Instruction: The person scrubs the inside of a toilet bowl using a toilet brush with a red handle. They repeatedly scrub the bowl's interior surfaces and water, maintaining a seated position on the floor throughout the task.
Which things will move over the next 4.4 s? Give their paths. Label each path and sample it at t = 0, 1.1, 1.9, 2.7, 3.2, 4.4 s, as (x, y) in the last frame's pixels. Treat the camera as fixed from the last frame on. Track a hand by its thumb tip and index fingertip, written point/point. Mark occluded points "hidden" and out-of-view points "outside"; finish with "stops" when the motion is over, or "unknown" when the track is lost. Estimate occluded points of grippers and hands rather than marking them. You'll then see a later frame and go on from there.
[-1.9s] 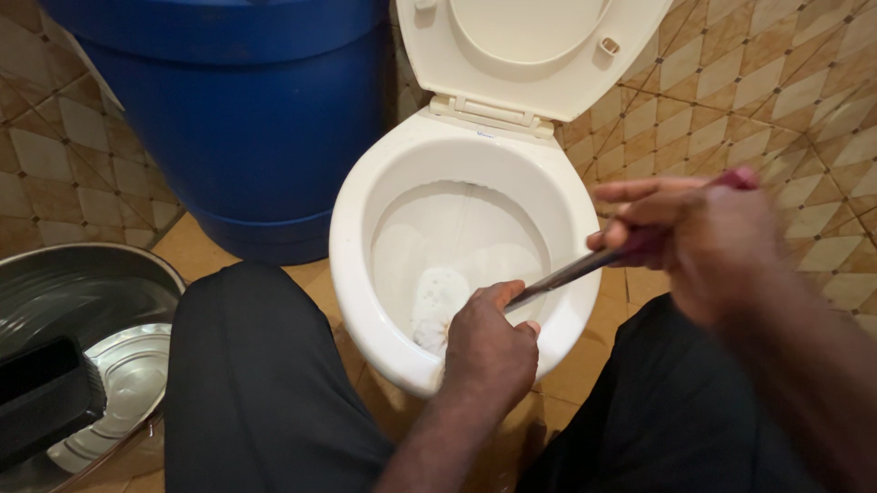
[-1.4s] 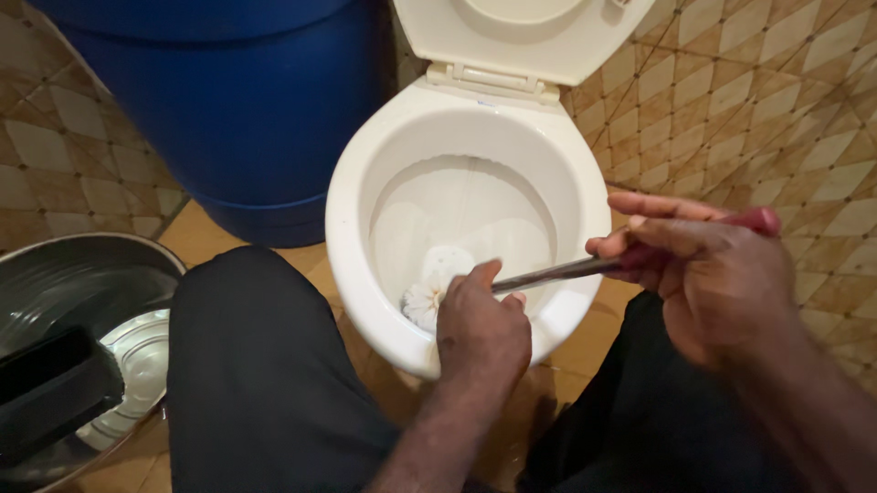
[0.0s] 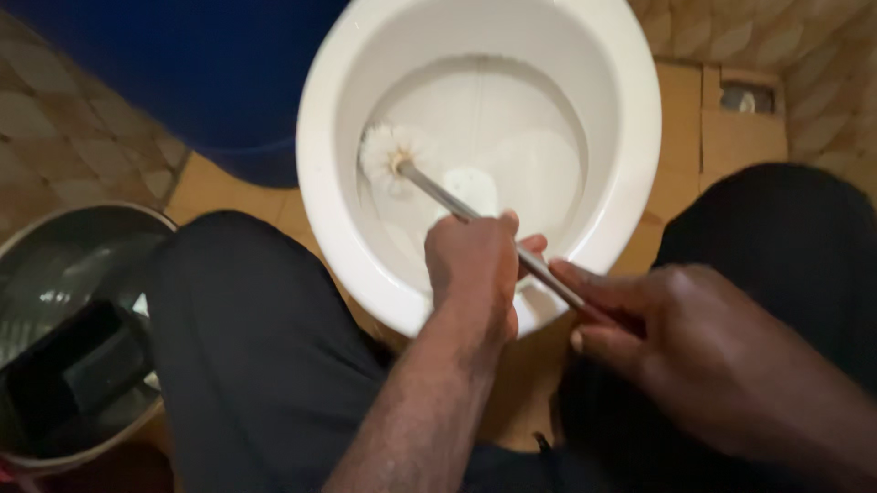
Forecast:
toilet brush with red handle: (510, 248) (508, 202) (481, 180) (487, 175) (522, 163) (520, 173)
left hand: (509, 216)/(491, 217) (518, 216)/(489, 195) (487, 215)/(487, 194) (513, 218)/(485, 184) (516, 217)/(486, 196) (516, 214)/(500, 177)
right hand: (574, 331)/(559, 283) (549, 259)/(534, 232) (490, 155)/(496, 140) (506, 89)/(503, 123) (559, 64)/(551, 99) (543, 76)/(532, 103)

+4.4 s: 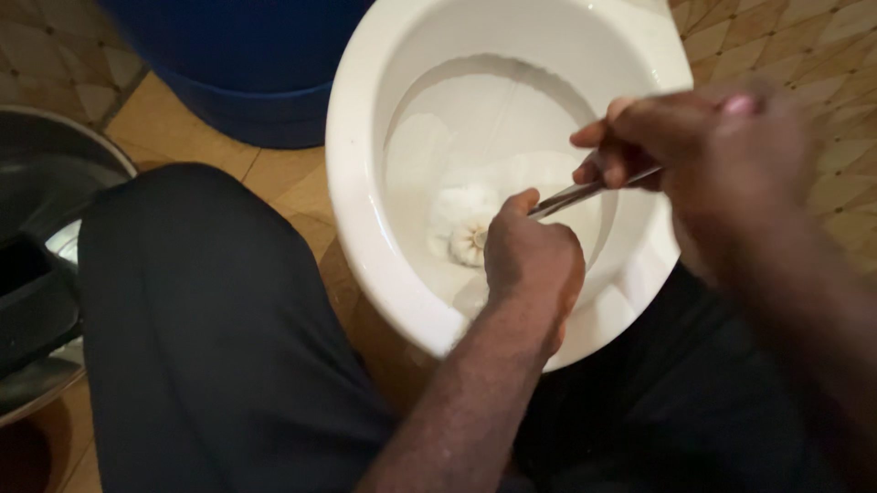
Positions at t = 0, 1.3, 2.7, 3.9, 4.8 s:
toilet brush with red handle: (569, 197) (510, 210) (504, 221) (531, 212) (591, 197)
left hand: (552, 239)/(532, 196) (550, 245)/(527, 212) (530, 232)/(505, 224) (505, 241)/(511, 216) (525, 251)/(529, 233)
right hand: (634, 104)/(611, 128) (527, 206)/(514, 198) (534, 230)/(515, 213) (563, 164)/(542, 179) (662, 165)/(644, 159)

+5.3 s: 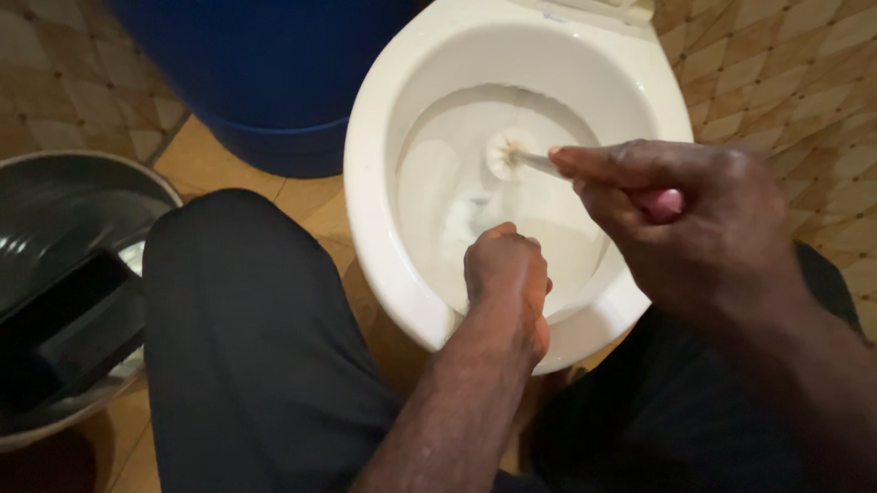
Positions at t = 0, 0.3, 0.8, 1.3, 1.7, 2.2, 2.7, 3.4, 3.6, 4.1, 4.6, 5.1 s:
toilet brush with red handle: (562, 170) (544, 221) (548, 232) (550, 232) (549, 230) (515, 234) (560, 219) (636, 214) (665, 221) (648, 241) (560, 224) (570, 220)
left hand: (525, 259)/(516, 233) (520, 255)/(515, 225) (530, 253)/(522, 224) (524, 249)/(520, 220) (528, 251)/(521, 221) (531, 245)/(532, 217) (554, 250)/(537, 218) (570, 252)/(549, 210) (582, 253)/(570, 245) (530, 225)/(541, 228) (527, 220)/(525, 187) (576, 228)/(526, 208)
right hand: (593, 192)/(572, 185) (554, 232)/(537, 216) (560, 225)/(548, 208) (575, 239)/(565, 218) (564, 205)/(541, 168) (530, 247)/(520, 232) (581, 195)/(555, 176) (823, 131)/(760, 116) outside (808, 267)/(752, 203) (628, 287)/(610, 273) (601, 286)/(586, 257)

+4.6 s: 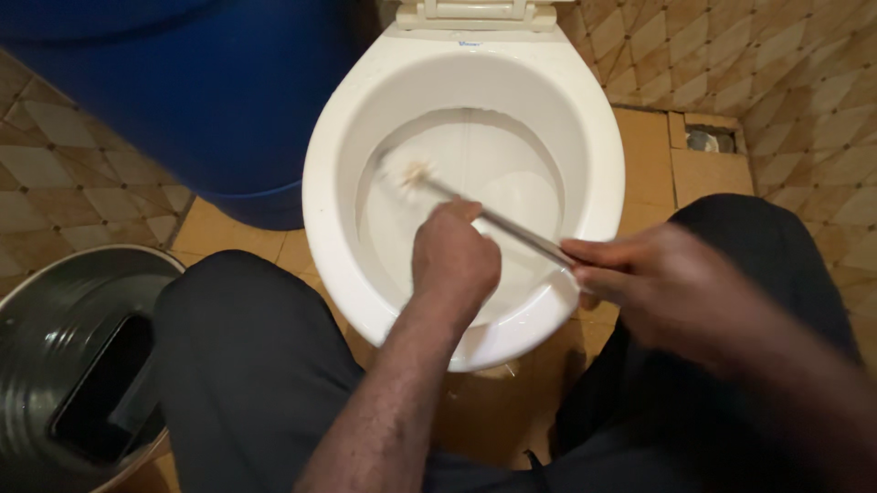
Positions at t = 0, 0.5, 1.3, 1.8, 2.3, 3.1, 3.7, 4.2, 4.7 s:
toilet brush with red handle: (514, 230) (508, 228) (495, 221) (502, 215) (556, 193) (530, 202) (530, 208) (507, 219) (511, 237)
left hand: (483, 233)/(478, 203) (520, 233)/(483, 222) (508, 247)/(480, 233) (505, 241)/(479, 222) (517, 234)/(501, 219) (517, 246)/(508, 249) (525, 229)/(504, 212) (528, 229)/(553, 245) (520, 246)/(531, 222)
right hand: (585, 276)/(574, 265) (543, 282)/(533, 257) (529, 282)/(515, 256) (553, 279)/(544, 256) (595, 215)/(579, 218) (571, 239)/(562, 219) (553, 242)/(544, 221) (548, 241)/(533, 250) (551, 251)/(533, 257)

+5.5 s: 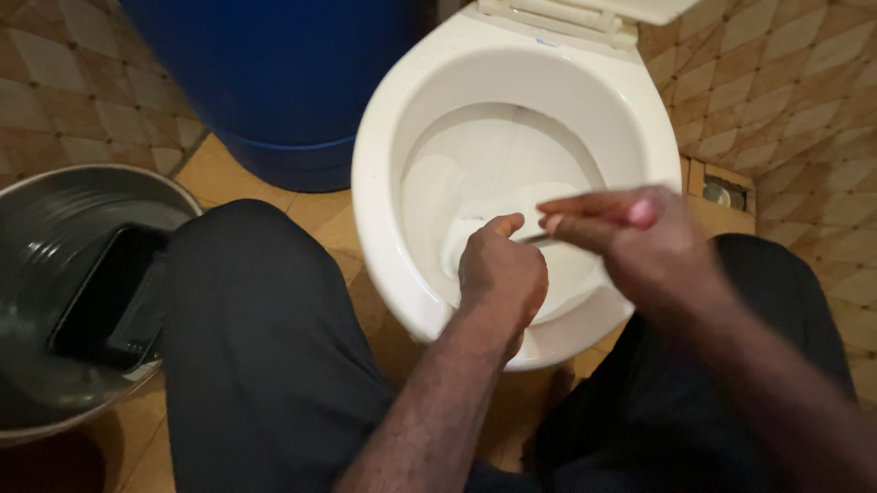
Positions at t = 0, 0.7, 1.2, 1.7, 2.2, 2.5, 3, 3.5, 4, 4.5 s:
toilet brush with red handle: (540, 238) (622, 249) (635, 268) (640, 265) (621, 249) (615, 258) (613, 247) (603, 233) (588, 211) (588, 223)
left hand: (524, 266)/(522, 229) (557, 263)/(563, 266) (559, 284)/(560, 278) (548, 296)/(547, 286) (519, 257)/(528, 253) (516, 267)/(525, 261) (528, 257)/(532, 247) (541, 245)/(547, 205) (548, 237)/(541, 194) (545, 247)/(546, 249)
right hand: (556, 226)/(542, 210) (807, 201)/(776, 186) (804, 223)/(760, 197) (805, 218)/(759, 183) (749, 235)/(720, 211) (746, 241)/(708, 208) (768, 256)/(749, 221) (746, 255)/(728, 207) (673, 199)/(659, 158) (665, 186)/(634, 169)

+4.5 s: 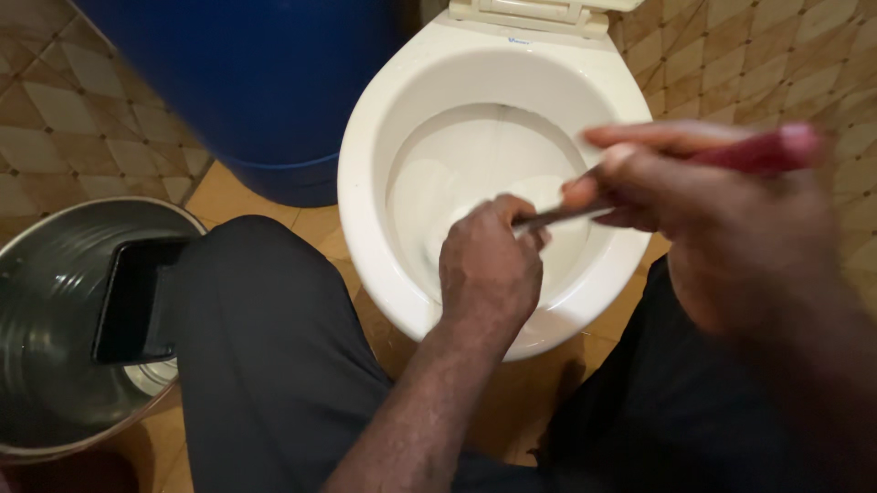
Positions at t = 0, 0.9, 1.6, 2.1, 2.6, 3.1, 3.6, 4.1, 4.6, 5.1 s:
toilet brush with red handle: (569, 212) (490, 241) (530, 222) (570, 208) (592, 209) (634, 201) (632, 241) (610, 218) (542, 248) (513, 232)
left hand: (532, 239)/(533, 241) (484, 264)/(472, 239) (495, 267)/(478, 228) (528, 273)/(504, 233) (531, 272)/(500, 234) (552, 268)/(529, 238) (541, 247)/(534, 258) (522, 219)/(466, 209) (502, 240)/(504, 219) (530, 232)/(492, 208)
right hand: (633, 172)/(605, 157) (480, 230)/(468, 229) (554, 200)/(548, 191) (573, 142)/(565, 157) (688, 114)/(651, 114) (865, 28)/(775, 63) (797, 163)/(776, 133) (734, 150)/(685, 129) (574, 319)/(539, 230) (566, 308)/(548, 268)

